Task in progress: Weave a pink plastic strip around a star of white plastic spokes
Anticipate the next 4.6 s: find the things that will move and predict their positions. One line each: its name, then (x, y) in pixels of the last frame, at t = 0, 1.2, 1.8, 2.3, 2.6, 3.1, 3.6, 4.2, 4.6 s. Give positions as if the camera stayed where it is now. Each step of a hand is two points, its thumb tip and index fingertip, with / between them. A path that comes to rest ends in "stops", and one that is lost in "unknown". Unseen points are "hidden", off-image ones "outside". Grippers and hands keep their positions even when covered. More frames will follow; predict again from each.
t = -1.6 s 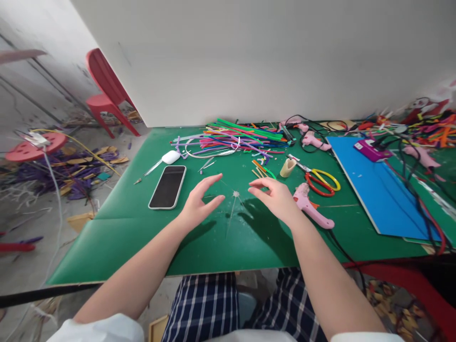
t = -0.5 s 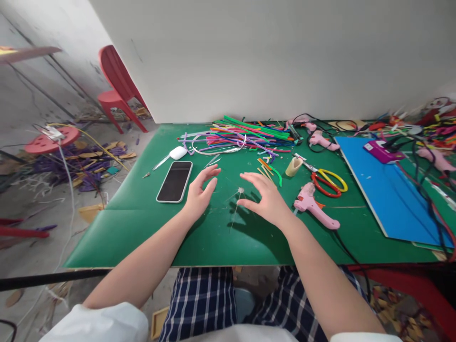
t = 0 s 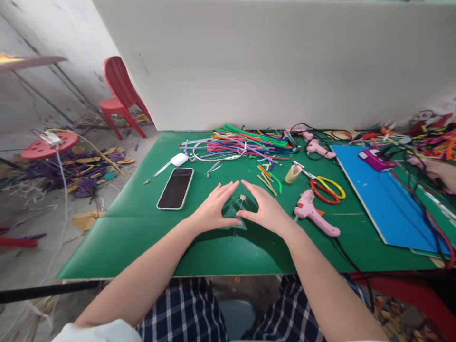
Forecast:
star of white plastic spokes: (243, 198) (251, 192) (255, 193) (241, 204) (239, 198) (239, 202) stops
left hand: (241, 225)/(239, 183) (213, 188)/(216, 167) (228, 207)/(240, 187) (241, 206)/(243, 204) (239, 202)/(240, 198) (238, 204)/(240, 203) (239, 207)/(240, 208) stops
right hand: (239, 214)/(241, 180) (252, 196)/(251, 194) (255, 192)/(250, 204) (240, 209)/(240, 218) (244, 204)/(241, 202) (242, 203)/(241, 204) (243, 206)/(242, 208) stops

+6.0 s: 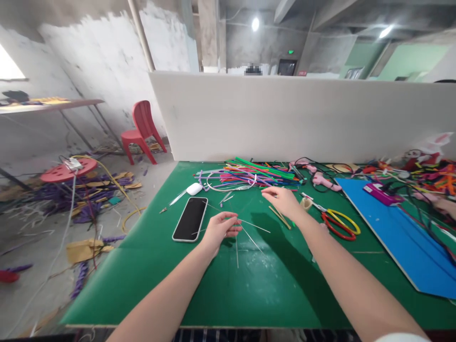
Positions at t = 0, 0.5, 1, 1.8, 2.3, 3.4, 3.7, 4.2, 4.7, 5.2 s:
right hand: (264, 195)/(261, 194) (243, 177)/(244, 173) (251, 174)/(253, 170) (260, 169)/(261, 166) (259, 167)/(260, 166) (265, 170)/(267, 167) (262, 171)/(263, 169) (251, 176)/(251, 173) (250, 176)/(251, 172) (253, 174)/(254, 171)

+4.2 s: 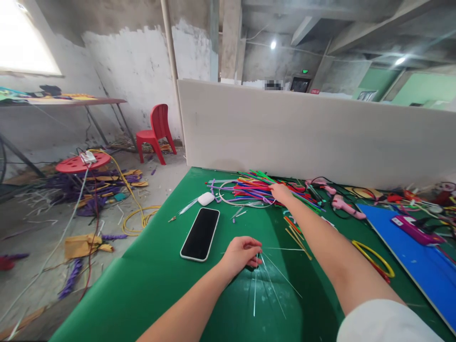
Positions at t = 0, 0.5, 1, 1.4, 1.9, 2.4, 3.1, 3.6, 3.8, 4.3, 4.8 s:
right hand: (267, 191)/(268, 188) (267, 190)/(267, 187) (269, 189)/(270, 185) (268, 188)/(269, 185) (271, 183)/(272, 181) (270, 182)/(271, 179) (264, 192)/(264, 188) (264, 193)/(265, 188) (265, 190)/(265, 186) (266, 185)/(266, 183) (262, 190)/(262, 187)

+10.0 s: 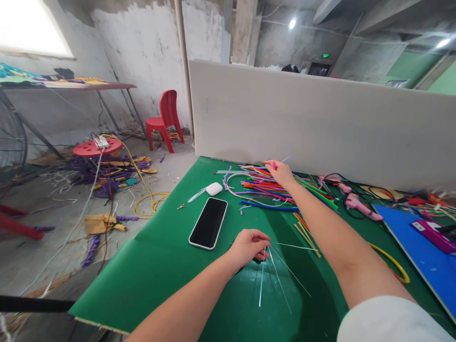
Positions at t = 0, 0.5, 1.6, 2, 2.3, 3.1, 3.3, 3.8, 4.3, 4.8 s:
star of white plastic spokes: (268, 246) (268, 246) (268, 247) (268, 245) (268, 245) (269, 245) (270, 245) (269, 245) (268, 241) (270, 233)
pink plastic strip: hidden hidden hidden hidden hidden hidden hidden hidden (318, 130) (298, 199)
left hand: (272, 243)/(271, 242) (273, 244)/(272, 242) (274, 243)/(272, 242) (274, 242)/(271, 241) (273, 243)/(272, 241) (273, 242)/(272, 242) (273, 243)/(272, 242) (272, 243)/(272, 242) (273, 239)/(270, 235) (261, 239)/(275, 228)
right hand: (267, 165)/(264, 163) (278, 154)/(272, 152) (270, 187)/(270, 184) (273, 187)/(271, 187) (275, 196)/(274, 193) (271, 188)/(271, 184) (269, 187)/(269, 183) (272, 179)/(273, 177) (312, 138)/(311, 135) (330, 224)/(314, 217)

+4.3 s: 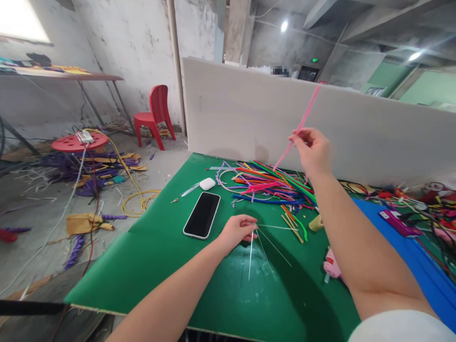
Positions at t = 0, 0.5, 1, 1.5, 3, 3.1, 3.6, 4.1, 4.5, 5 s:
star of white plastic spokes: (256, 228) (255, 211) (268, 181) (275, 192) (267, 186) (267, 186) (270, 189) stops
pink plastic strip: (299, 128) (278, 183) (348, 201) (400, 199) (284, 188) stops
left hand: (260, 225)/(258, 222) (248, 217)/(259, 207) (264, 184)/(267, 180) (279, 189)/(276, 189) (272, 184)/(270, 181) (271, 183)/(269, 181) (275, 187)/(270, 183) (277, 189)/(271, 183) stops
right hand: (294, 136)/(294, 133) (301, 201)/(290, 197) (344, 197)/(339, 188) (398, 189)/(400, 180) (295, 193)/(288, 195) (295, 192)/(288, 195) (294, 193)/(284, 192) stops

